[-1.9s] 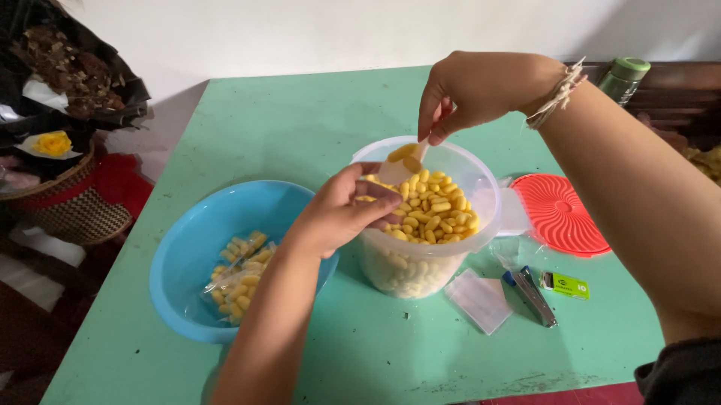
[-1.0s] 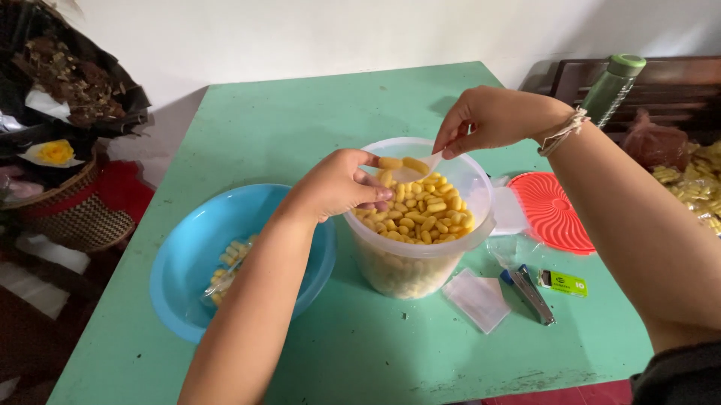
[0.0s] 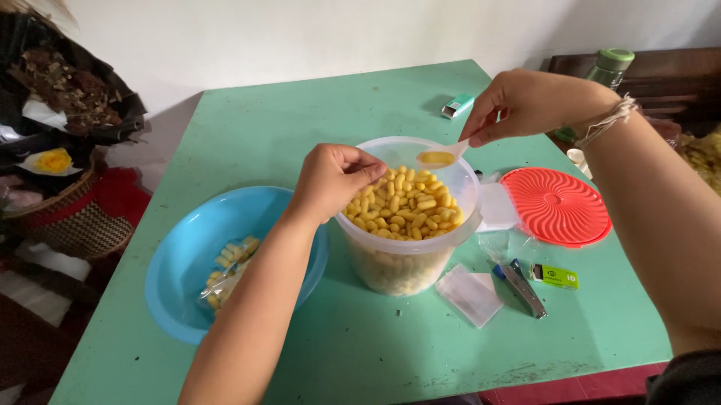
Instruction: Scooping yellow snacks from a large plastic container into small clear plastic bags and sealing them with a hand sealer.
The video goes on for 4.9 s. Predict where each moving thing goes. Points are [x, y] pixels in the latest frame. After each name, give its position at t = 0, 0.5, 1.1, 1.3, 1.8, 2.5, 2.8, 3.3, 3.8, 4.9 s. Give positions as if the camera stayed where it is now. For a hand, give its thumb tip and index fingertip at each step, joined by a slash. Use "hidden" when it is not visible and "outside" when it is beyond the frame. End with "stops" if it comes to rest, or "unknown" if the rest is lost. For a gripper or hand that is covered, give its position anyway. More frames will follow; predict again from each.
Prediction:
white plastic spoon: [454, 151] [446, 155] [417, 157] [407, 159] [400, 169] [377, 164] [411, 111] [404, 212] [409, 203] [440, 147]
small clear plastic bag: [373, 188] [369, 188] [371, 191] [372, 190] [374, 187] [370, 187] [363, 181] [357, 168] [348, 164] [368, 172]
left hand: [387, 168]/[384, 169] [388, 176]/[378, 170] [397, 185]/[385, 168] [405, 193]/[385, 165] [410, 195]/[381, 160] [389, 178]/[381, 169] [372, 177]/[371, 176] [363, 166]/[355, 162] [353, 163]/[335, 149] [364, 179]/[357, 149]
right hand: [474, 143]/[461, 145] [467, 145]/[453, 146] [433, 141]/[428, 147] [425, 143]/[418, 141] [437, 136]/[417, 154] [422, 118]/[424, 136] [442, 97]/[428, 94] [414, 206]/[409, 196] [419, 203]/[414, 194] [461, 130]/[448, 132]

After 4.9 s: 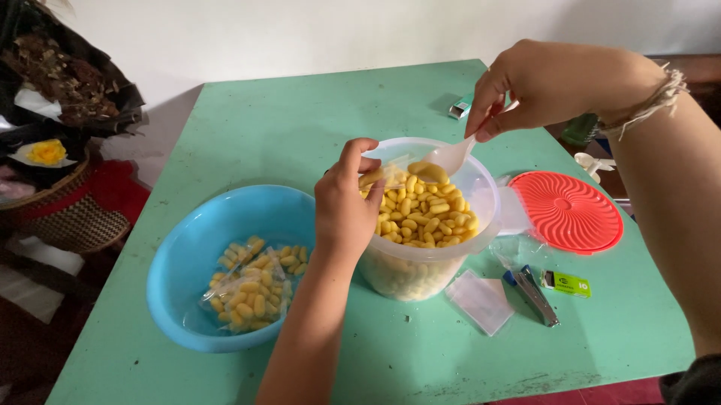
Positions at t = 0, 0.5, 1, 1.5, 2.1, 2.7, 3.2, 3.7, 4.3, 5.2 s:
white plastic spoon: [460, 151] [452, 148] [454, 148] [437, 152] [424, 166] [443, 159] [448, 152] [445, 161] [468, 154] [491, 110]
small clear plastic bag: [384, 175] [385, 177] [385, 177] [390, 181] [400, 183] [406, 191] [408, 192] [410, 206] [413, 194] [389, 199]
left hand: [379, 182]/[374, 151] [371, 187]/[378, 153] [372, 186]/[374, 151] [404, 188]/[388, 159] [415, 182]/[409, 174] [427, 203]/[412, 177] [423, 214]/[412, 167] [422, 221]/[424, 172] [400, 198]/[400, 168] [395, 184]/[391, 175]
right hand: [483, 135]/[469, 135] [475, 130]/[462, 132] [476, 136]/[462, 136] [457, 131]/[450, 132] [459, 125]/[446, 137] [467, 124]/[463, 130] [471, 119]/[478, 126] [464, 128]/[463, 136] [489, 121]/[490, 130] [525, 88]/[543, 113]

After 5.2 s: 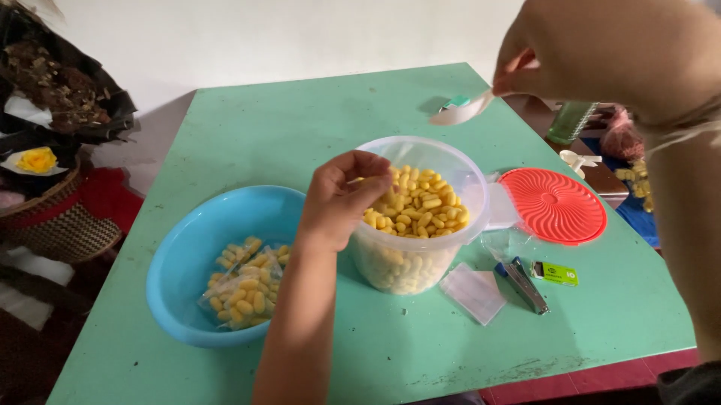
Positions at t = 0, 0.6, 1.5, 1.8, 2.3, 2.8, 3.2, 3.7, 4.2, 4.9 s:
white plastic spoon: [475, 106] [397, 200] [452, 151] [472, 123] [471, 125] [465, 137] [432, 151] [411, 160] [403, 166] [438, 94]
small clear plastic bag: [383, 192] [362, 176] [374, 175] [387, 180] [392, 187] [397, 190] [406, 187] [412, 186] [405, 190] [395, 180]
left hand: [388, 178]/[384, 170] [363, 172]/[363, 156] [358, 182]/[366, 157] [375, 187]/[381, 163] [386, 193]/[392, 163] [388, 190]/[395, 168] [405, 196]/[403, 165] [415, 170]/[410, 168] [406, 175]/[398, 183] [390, 165]/[382, 165]
right hand: [506, 84]/[523, 107] [411, 197]/[412, 191] [473, 147]/[464, 142] [502, 110]/[489, 113] [503, 105]/[492, 115] [492, 122]/[477, 124] [457, 129]/[444, 130] [445, 125]/[447, 134] [467, 96]/[444, 135] [464, 100]/[477, 104]

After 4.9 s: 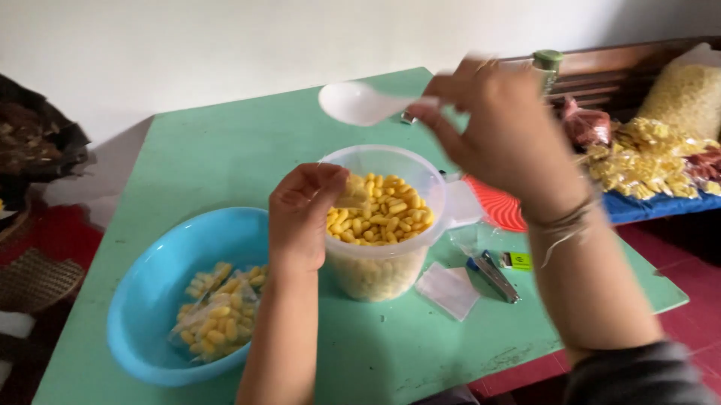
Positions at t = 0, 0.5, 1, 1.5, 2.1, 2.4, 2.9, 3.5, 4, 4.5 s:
white plastic spoon: [381, 105] [376, 179] [402, 181] [415, 158] [433, 145] [394, 147] [376, 201] [380, 195] [400, 128] [411, 140]
small clear plastic bag: [351, 190] [361, 199] [372, 200] [365, 192] [364, 198] [313, 185] [311, 181] [315, 189] [343, 194] [358, 196]
left hand: [345, 176]/[337, 176] [353, 185]/[346, 189] [365, 185]/[373, 193] [355, 178]/[361, 187] [366, 181]/[370, 196] [316, 167]/[317, 170] [302, 161]/[316, 165] [305, 164]/[312, 165] [351, 212]/[345, 180] [363, 210]/[351, 177]
right hand: [405, 109]/[419, 112] [371, 195]/[376, 180] [377, 183]/[383, 190] [378, 178]/[387, 180] [377, 174]/[389, 189] [418, 141]/[413, 157] [387, 187]/[396, 183] [393, 182]/[396, 174] [425, 106]/[421, 109] [440, 109]/[430, 116]

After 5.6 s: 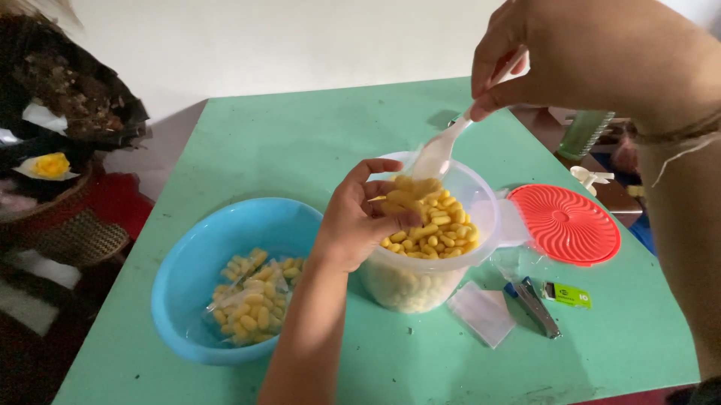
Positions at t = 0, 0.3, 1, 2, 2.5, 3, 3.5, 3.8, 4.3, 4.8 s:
white plastic spoon: [446, 138] [445, 118] [435, 145] [425, 137] [422, 198] [418, 221] [413, 225] [417, 219] [443, 191] [455, 173]
small clear plastic bag: [408, 194] [408, 189] [411, 186] [403, 189] [366, 171] [373, 171] [374, 174] [371, 176] [377, 178] [384, 182]
left hand: [422, 221]/[400, 171] [421, 216]/[403, 175] [421, 211]/[406, 177] [415, 210]/[407, 180] [382, 189]/[363, 162] [392, 194]/[374, 166] [393, 195]/[374, 168] [388, 193]/[372, 164] [387, 201]/[370, 161] [391, 209]/[381, 168]
right hand: [474, 114]/[497, 113] [470, 94]/[488, 91] [460, 116]/[470, 108] [453, 107]/[462, 99] [436, 185]/[441, 178] [432, 207]/[436, 197] [427, 215]/[429, 205] [430, 211]/[433, 200] [460, 177]/[468, 166] [478, 160]/[481, 157]

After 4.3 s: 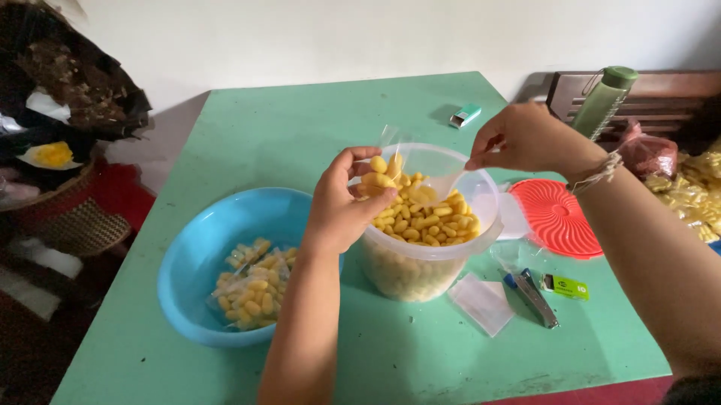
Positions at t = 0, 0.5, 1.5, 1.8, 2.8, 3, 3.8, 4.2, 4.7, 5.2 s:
white plastic spoon: [447, 182] [460, 165] [464, 113] [453, 126] [416, 133] [420, 119] [444, 210] [444, 210] [444, 210] hidden
small clear plastic bag: [383, 168] [390, 172] [400, 187] [403, 188] [400, 185] [401, 187] [404, 192] [419, 199] [429, 194] [429, 201]
left hand: [393, 191]/[376, 151] [397, 198]/[387, 158] [404, 218]/[403, 170] [411, 218]/[404, 173] [398, 169]/[385, 193] [399, 173]/[399, 181] [401, 167]/[400, 162] [426, 176]/[413, 173] [434, 187]/[420, 170] [431, 185]/[415, 184]
right hand: [465, 169]/[472, 158] [483, 152]/[486, 149] [494, 84]/[494, 88] [476, 102]/[481, 98] [430, 111]/[448, 94] [448, 90]/[472, 82] [453, 170]/[450, 162] [434, 180]/[437, 179] [448, 169]/[444, 177] [437, 184]/[436, 182]

